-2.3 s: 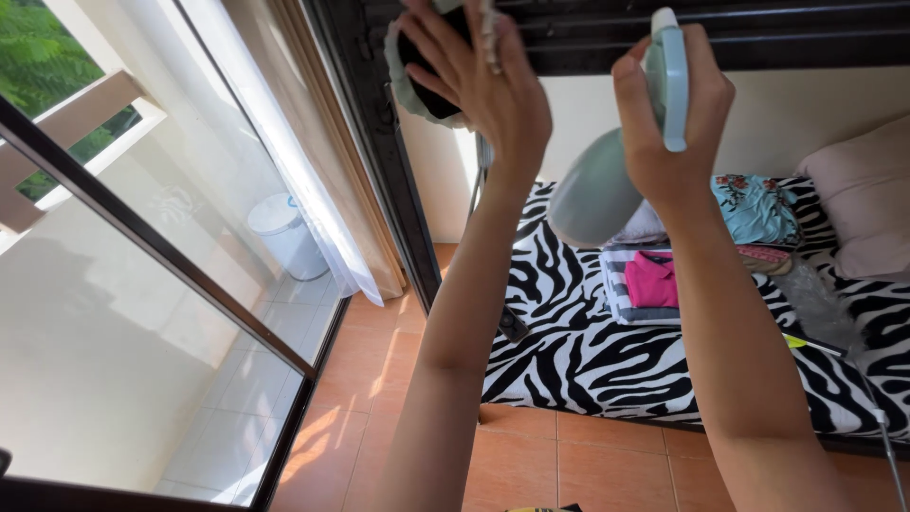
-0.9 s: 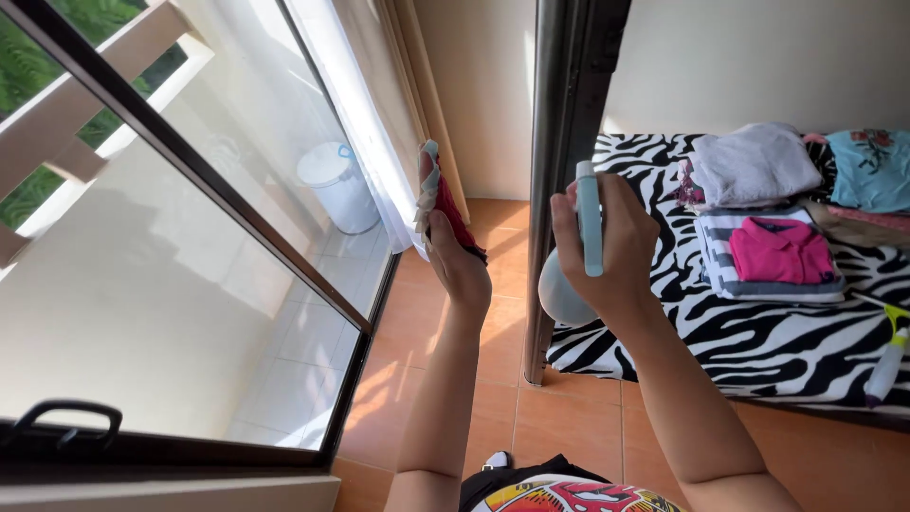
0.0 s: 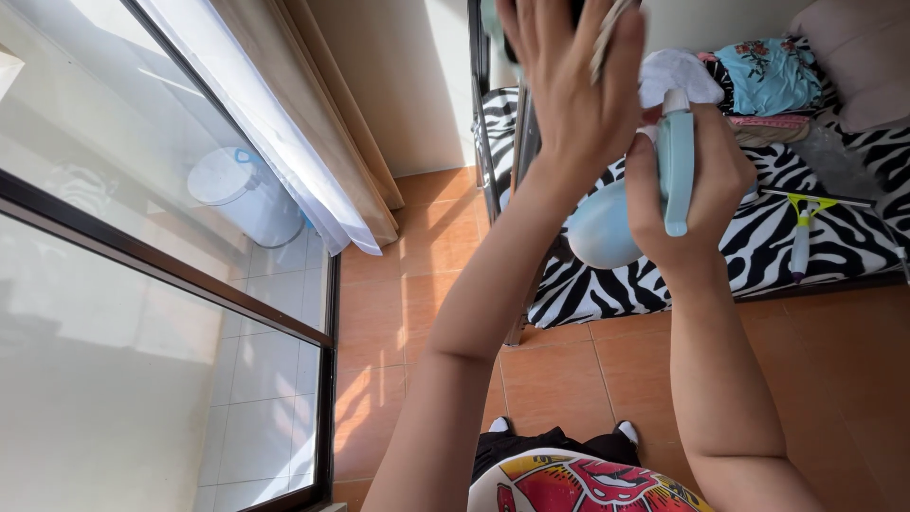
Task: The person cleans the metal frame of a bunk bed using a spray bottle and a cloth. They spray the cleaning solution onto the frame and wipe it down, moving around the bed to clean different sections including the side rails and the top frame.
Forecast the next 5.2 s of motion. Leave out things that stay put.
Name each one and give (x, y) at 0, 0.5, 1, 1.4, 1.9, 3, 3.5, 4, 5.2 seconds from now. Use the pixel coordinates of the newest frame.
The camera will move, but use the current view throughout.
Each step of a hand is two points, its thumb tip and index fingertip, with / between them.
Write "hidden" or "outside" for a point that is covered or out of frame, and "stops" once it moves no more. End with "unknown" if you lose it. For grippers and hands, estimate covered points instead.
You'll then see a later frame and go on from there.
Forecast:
light blue spray bottle: (617, 216) (634, 268) (605, 295) (598, 304) (616, 303) (631, 306) (611, 306) (580, 331) (581, 311)
round multicolored cleaning cloth: (547, 21) (576, 147) (555, 230) (546, 235) (601, 138) (621, 96) (561, 218) (512, 286) (518, 301)
left hand: (640, 29)/outside (622, 161)/(609, 130) (580, 239)/(577, 214) (571, 244)/(529, 217) (651, 166)/(578, 111) (672, 105)/(588, 58) (594, 225)/(550, 187) (501, 268)/(499, 250) (510, 293)/(506, 257)
right hand: (636, 138)/(649, 131) (652, 217)/(659, 206) (598, 243)/(600, 244) (581, 254)/(592, 250) (624, 252)/(627, 245) (635, 266)/(635, 257) (610, 271)/(613, 261) (572, 288)/(576, 287) (575, 254)/(584, 261)

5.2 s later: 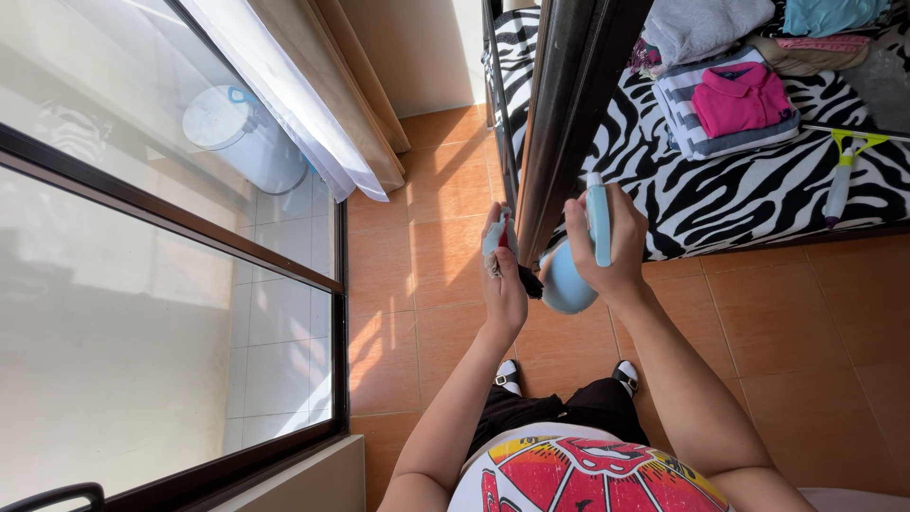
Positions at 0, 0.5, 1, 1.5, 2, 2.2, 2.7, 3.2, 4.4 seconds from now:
light blue spray bottle: (573, 265) (575, 259) (582, 242) (598, 246) (647, 256) (669, 265) (668, 265) (663, 263) (557, 271)
round multicolored cleaning cloth: (506, 253) (505, 253) (494, 254) (528, 195) (601, 95) (572, 184) (586, 130) (619, 100) (544, 190)
left hand: (497, 245)/(494, 205) (499, 251)/(484, 209) (467, 242)/(484, 228) (521, 192)/(516, 145) (681, 109)/(675, 63) (597, 190)/(622, 169) (628, 135)/(624, 110) (664, 95)/(582, 53) (587, 200)/(564, 180)
right hand: (568, 202)/(578, 210) (570, 189)/(581, 194) (565, 175)/(584, 168) (586, 173)/(602, 173) (667, 204)/(673, 189) (692, 213)/(698, 206) (660, 223)/(670, 205) (661, 217)/(668, 196) (565, 257)/(572, 243)

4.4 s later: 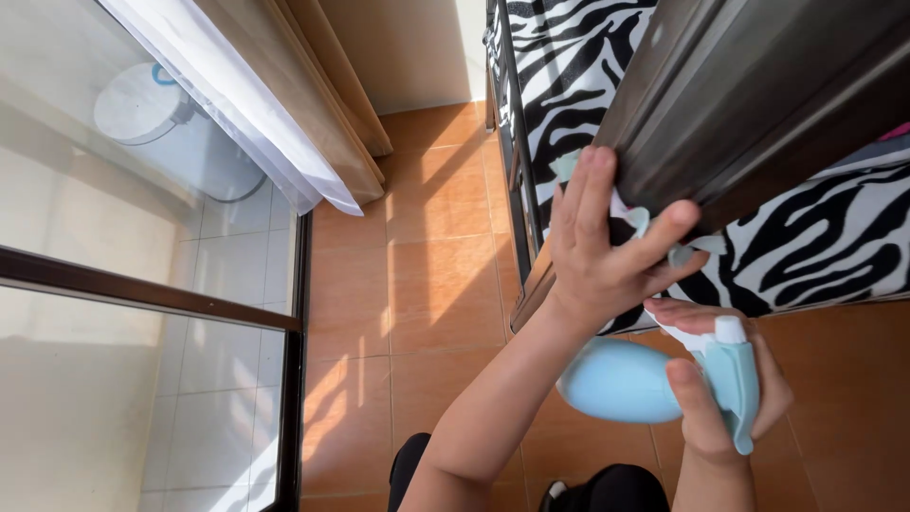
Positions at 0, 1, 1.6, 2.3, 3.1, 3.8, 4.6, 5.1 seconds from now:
light blue spray bottle: (647, 381) (594, 439) (579, 426) (564, 431) (541, 411) (545, 395) (517, 351) (510, 288)
round multicolored cleaning cloth: (626, 216) hidden (544, 311) (529, 327) (520, 314) (554, 301) (424, 297) (531, 197)
left hand: (709, 241)/(691, 198) (716, 205)/(668, 199) (571, 316)/(540, 303) (551, 333)/(523, 305) (507, 302)/(507, 295) (539, 285)/(552, 279) (365, 266)/(414, 248) (547, 208)/(542, 178)
right hand: (666, 354)/(675, 323) (601, 413)/(614, 397) (589, 400)/(600, 388) (573, 407)/(584, 399) (548, 383)/(554, 374) (546, 358)/(547, 343) (533, 258)/(542, 260) (539, 233)/(550, 231)

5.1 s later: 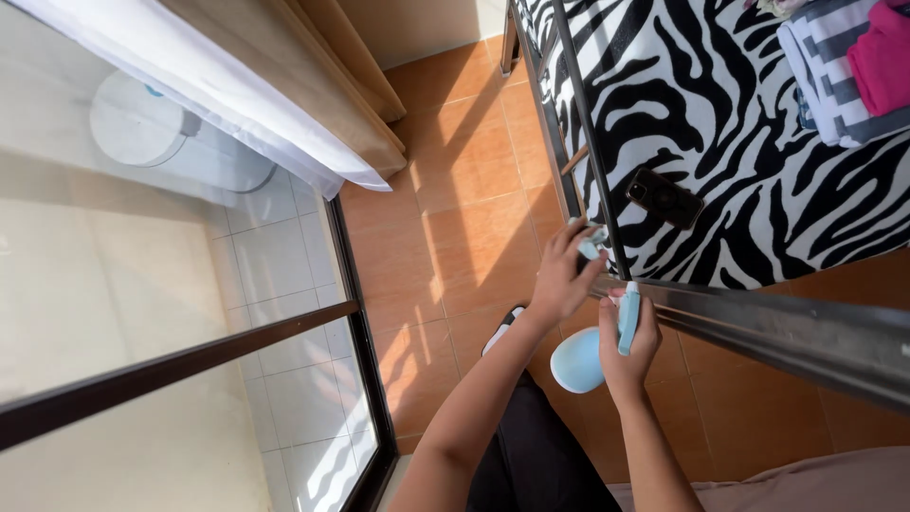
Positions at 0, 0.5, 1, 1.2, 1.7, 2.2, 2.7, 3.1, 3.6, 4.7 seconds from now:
light blue spray bottle: (587, 353) (581, 272) (559, 239) (535, 242) (473, 210) (473, 210) outside outside outside outside
round multicolored cleaning cloth: (587, 246) (599, 240) (566, 194) (531, 138) (472, 20) (517, 138) (389, 5) outside outside outside
left hand: (603, 258)/(595, 225) (618, 284)/(618, 276) (591, 235)/(585, 226) (562, 174)/(551, 172) (498, 46)/(495, 51) (537, 175)/(536, 153) outside outside outside outside
right hand: (607, 302)/(614, 294) (601, 246)/(612, 237) (586, 215)/(599, 210) (566, 221)/(579, 218) (492, 188)/(506, 183) (500, 185)/(516, 181) outside outside outside outside

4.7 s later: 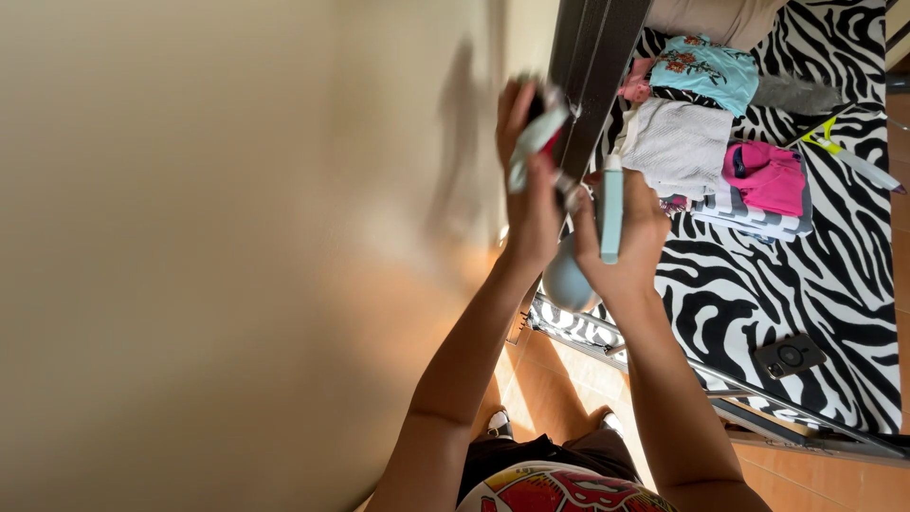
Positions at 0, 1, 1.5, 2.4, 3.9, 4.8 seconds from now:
light blue spray bottle: (574, 263) (735, 379) (684, 361) (615, 361) outside outside
round multicolored cleaning cloth: (540, 137) (839, 134) (595, 276) (527, 276) outside outside
left hand: (539, 157)/(527, 94) (874, 178)/(775, 142) (632, 286)/(584, 249) (524, 272)/(521, 257) outside outside
right hand: (580, 190)/(594, 187) (772, 321)/(783, 314) (710, 315)/(723, 309) (630, 316)/(636, 301) outside outside

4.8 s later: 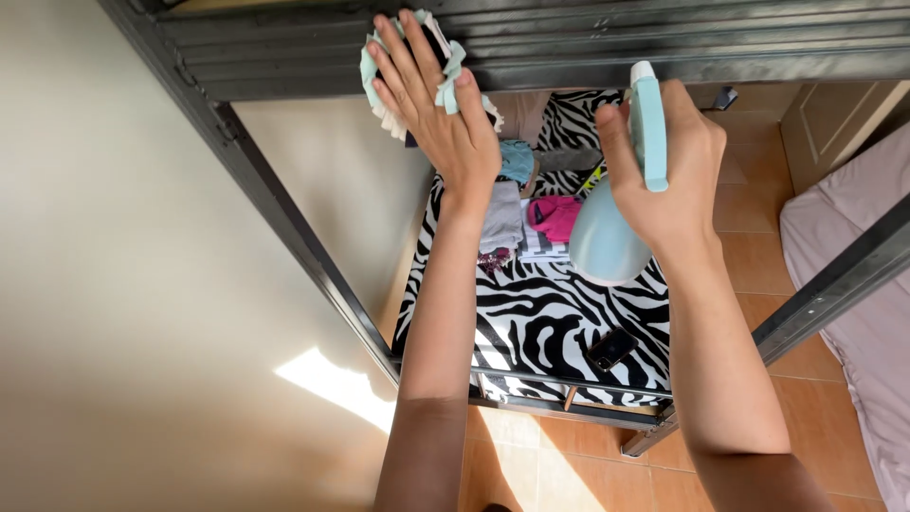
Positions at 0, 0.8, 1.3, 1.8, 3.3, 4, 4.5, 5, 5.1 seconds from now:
light blue spray bottle: (614, 222) (875, 213) outside outside (892, 231) (672, 273) (552, 265) (425, 162) (406, 143)
round multicolored cleaning cloth: (424, 74) (672, 48) (896, 17) outside (706, 37) (646, 85) (493, 20) outside outside
left hand: (456, 74)/(403, 28) (742, 63)/outside outside outside (747, 56)/outside (680, 106)/(691, 41) unknown
right hand: (610, 106)/(633, 128) outside outside outside (908, 114)/(903, 123) (689, 206)/(689, 196) (552, 207)/(560, 203) (395, 102)/(407, 93) (373, 78)/(383, 72)

